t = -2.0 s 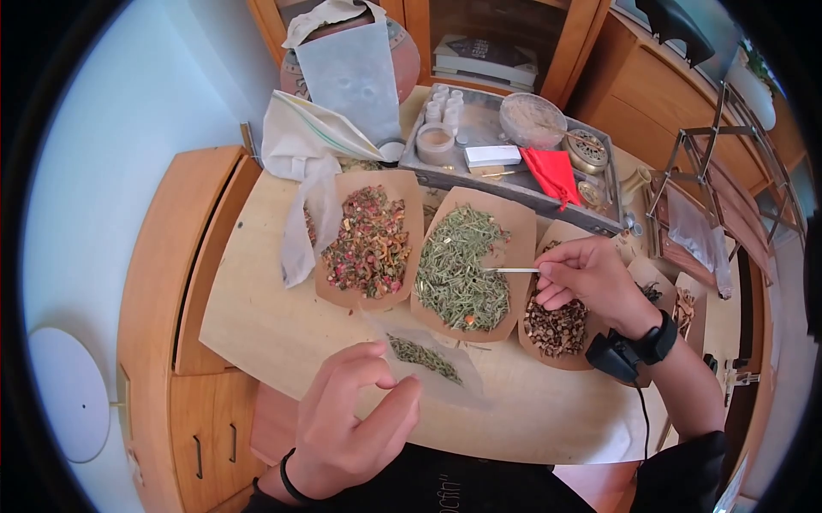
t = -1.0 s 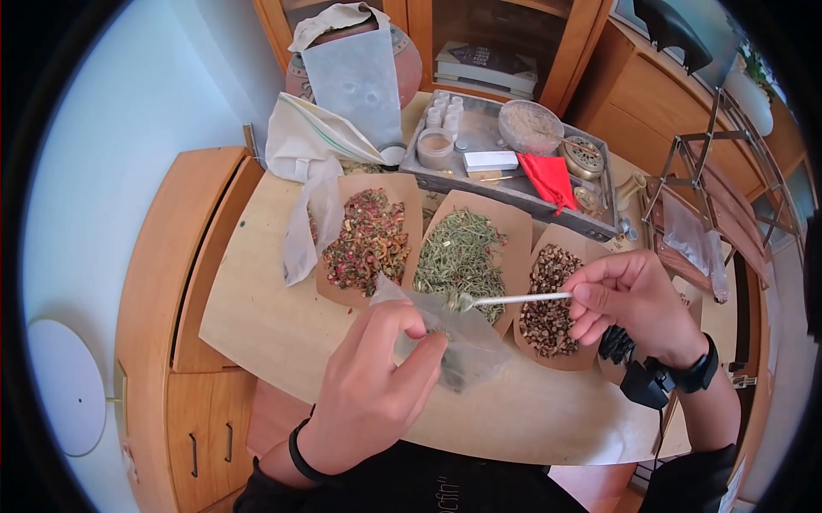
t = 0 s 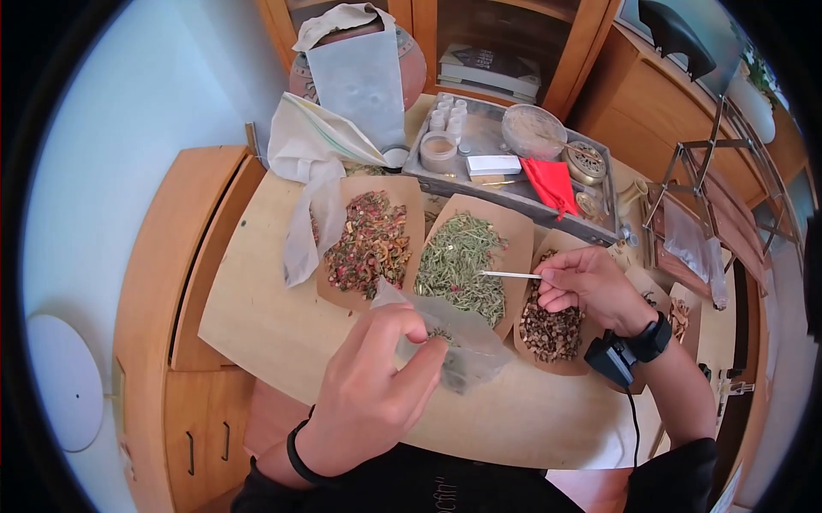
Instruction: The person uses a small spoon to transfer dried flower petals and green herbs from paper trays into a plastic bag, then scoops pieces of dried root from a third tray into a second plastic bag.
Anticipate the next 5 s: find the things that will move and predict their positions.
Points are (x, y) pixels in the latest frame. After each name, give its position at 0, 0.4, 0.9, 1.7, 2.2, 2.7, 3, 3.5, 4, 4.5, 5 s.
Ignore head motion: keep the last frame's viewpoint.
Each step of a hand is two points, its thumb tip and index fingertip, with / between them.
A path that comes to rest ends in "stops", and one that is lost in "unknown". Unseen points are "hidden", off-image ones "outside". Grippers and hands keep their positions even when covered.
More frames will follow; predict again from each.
small white spoon: (507, 274) (514, 273) (517, 297) (504, 278) (516, 280) (534, 262) (512, 262) (508, 265) (518, 302) (535, 260) (503, 277)
left hand: (424, 362)/(434, 345) (428, 361)/(441, 345) (420, 360)/(431, 342) (420, 357)/(431, 345) (411, 361)/(437, 336) (421, 353)/(435, 338) (409, 368)/(434, 339) (419, 354)/(433, 338) (414, 365)/(438, 337) (409, 367)/(435, 343) (418, 328)/(427, 323)
right hand: (545, 269)/(537, 273) (568, 268)/(556, 272) (592, 295)/(579, 294) (542, 273)/(534, 277) (575, 272)/(562, 278) (591, 270)/(579, 273) (551, 257)/(545, 260) (548, 262)/(538, 266) (578, 289)/(566, 292) (590, 265)/(579, 267) (538, 272)/(531, 276)

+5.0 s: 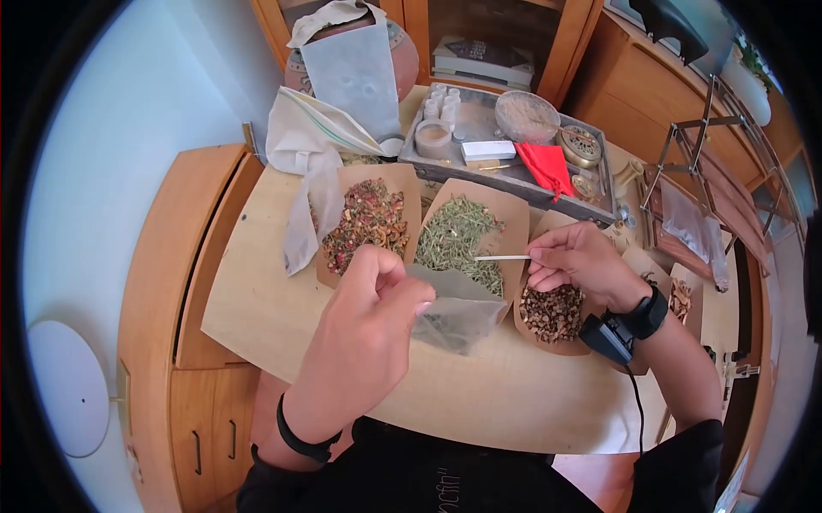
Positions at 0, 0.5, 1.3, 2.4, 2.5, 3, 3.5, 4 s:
small white spoon: (501, 258) (510, 244) (513, 257) (510, 246) (514, 246) (507, 291) (511, 249) (495, 249)
left hand: (416, 304)/(424, 299) (425, 310)/(434, 304) (419, 311)/(427, 305) (434, 321)/(439, 311) (434, 318)/(439, 309) (432, 318)/(437, 308) (431, 333)/(435, 323) (425, 331)/(433, 316)
right hand: (536, 252)/(529, 256) (560, 242)/(550, 246) (590, 256)/(577, 256) (556, 242)/(547, 246) (564, 240)/(554, 246) (574, 277)/(560, 277) (552, 242)/(545, 248) (538, 244)/(530, 249)

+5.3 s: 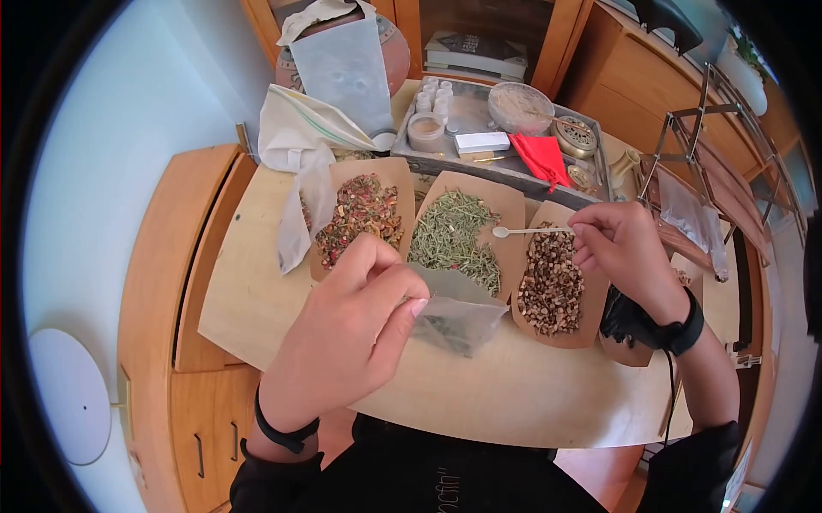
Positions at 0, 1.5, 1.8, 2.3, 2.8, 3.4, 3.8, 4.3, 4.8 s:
small white spoon: (534, 231) (513, 252) (521, 245) (504, 252) (507, 254) (525, 234) (497, 248) (509, 237) (501, 279)
left hand: (416, 306)/(414, 303) (426, 319)/(430, 311) (422, 323)/(428, 317) (424, 319)/(429, 312) (425, 317)/(428, 308) (417, 311)/(420, 306) (427, 327)/(429, 321) (422, 319)/(427, 315) (422, 317)/(423, 311)
right hand: (581, 228)/(572, 231) (581, 250)/(568, 251) (566, 237)/(558, 243) (542, 244)/(534, 248) (565, 241)/(555, 246) (571, 225)/(562, 228) (529, 241)/(521, 244) (560, 233)/(549, 238) (576, 265)/(561, 263)

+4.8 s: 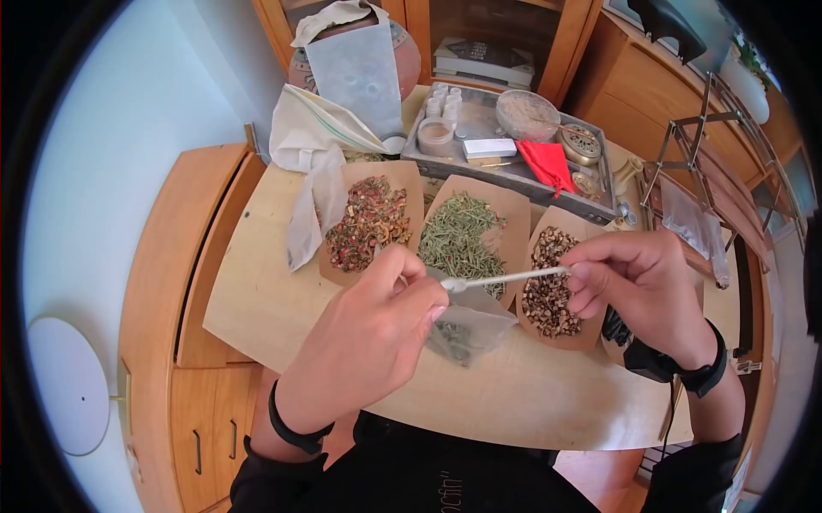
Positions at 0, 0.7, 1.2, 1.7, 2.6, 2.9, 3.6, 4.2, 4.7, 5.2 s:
small white spoon: (507, 278) (530, 252) (533, 265) (512, 255) (491, 298) (535, 259) (511, 259) (507, 250) (509, 308) (502, 250)
translucent bag with green herbs: (462, 322) (429, 333) (434, 334) (450, 319) (455, 312) (405, 343) (406, 349) (442, 333) (451, 331) (447, 326)
left hand: (431, 313)/(433, 307) (388, 298)/(388, 302) (409, 311)/(408, 311) (424, 305)/(426, 302) (411, 316)/(423, 312) (365, 376)/(381, 373) (371, 353)/(396, 346) (403, 344)/(432, 330) stops
right hand: (580, 265)/(566, 263) (583, 260)/(573, 259) (573, 263)/(565, 265) (552, 255)/(543, 259) (567, 297)/(554, 292) (604, 277)/(590, 267) (548, 253)/(541, 257) (560, 248)/(549, 254) (585, 296)/(570, 293) (539, 245)/(531, 248)

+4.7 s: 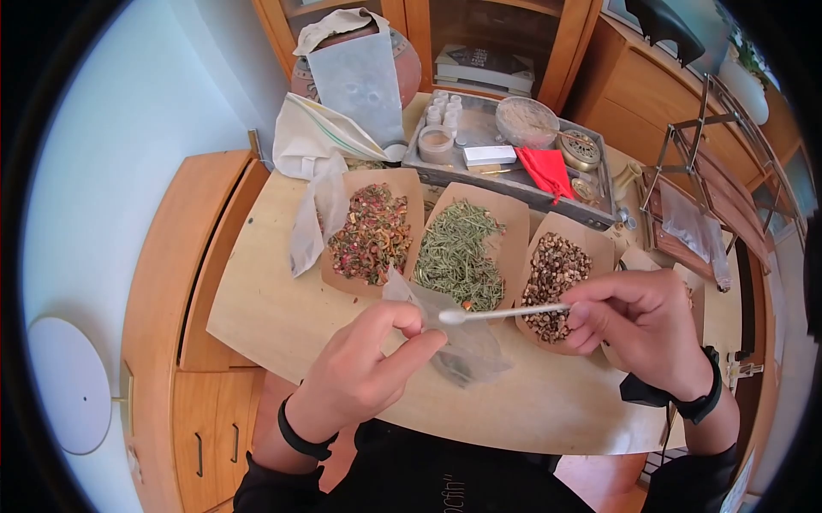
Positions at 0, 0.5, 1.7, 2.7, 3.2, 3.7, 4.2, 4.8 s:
small white spoon: (506, 313) (502, 257) (538, 258) (498, 282) (565, 294) (602, 333) (590, 325) (591, 331)
translucent bag with green herbs: (450, 336) (446, 329) (447, 330) (371, 371) (403, 374) (437, 371) (417, 369) (429, 368)
left hand: (407, 345)/(433, 335) (407, 348)/(434, 335) (406, 347)/(430, 333) (332, 376)/(347, 369) (384, 381)/(397, 376) (443, 381)/(452, 378) (433, 371)/(436, 367) (419, 358)/(435, 348)
right hand: (582, 300)/(567, 298) (538, 251)/(530, 255) (603, 293)/(590, 280) (551, 302)/(544, 294) (596, 346)/(600, 331) (617, 383)/(623, 382) (607, 366)/(610, 363) (658, 355)/(658, 356)

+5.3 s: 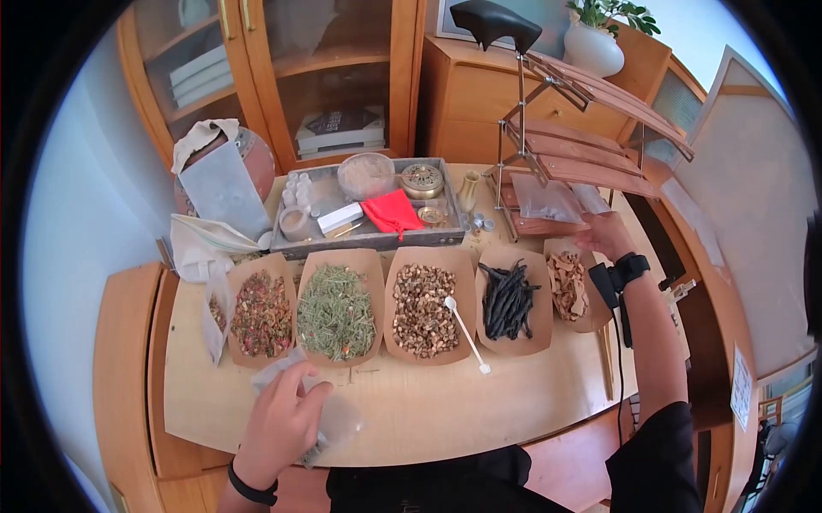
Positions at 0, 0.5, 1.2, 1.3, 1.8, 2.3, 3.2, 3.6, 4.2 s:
small white spoon: (466, 333) (466, 333) (466, 333) (466, 333) (466, 333) (466, 333) (467, 326) (491, 304) (472, 318)
translucent bag with green herbs: (311, 408) (326, 399) (434, 408) (434, 408) hidden hidden hidden hidden hidden
empty translucent bag: (546, 199) (552, 202) (509, 262) (482, 282) (371, 381) (358, 409) (352, 416) (353, 402) (364, 393)
left hand: (315, 405)/(323, 391) (314, 419)/(315, 399) (393, 428)/(398, 383) (414, 428)/(403, 344) (405, 422)/(321, 317) (405, 444)/(309, 362) (400, 442)/(280, 377) (399, 441)/(273, 354) (400, 435)/(299, 330)
right hand: (582, 212)/(585, 218) (584, 220)/(576, 223) (548, 307)/(541, 310) (524, 339)/(519, 338) (448, 430)/(442, 418) (492, 354)/(501, 350) (490, 361)/(498, 351) (524, 330)/(526, 327) (508, 321)/(510, 323)

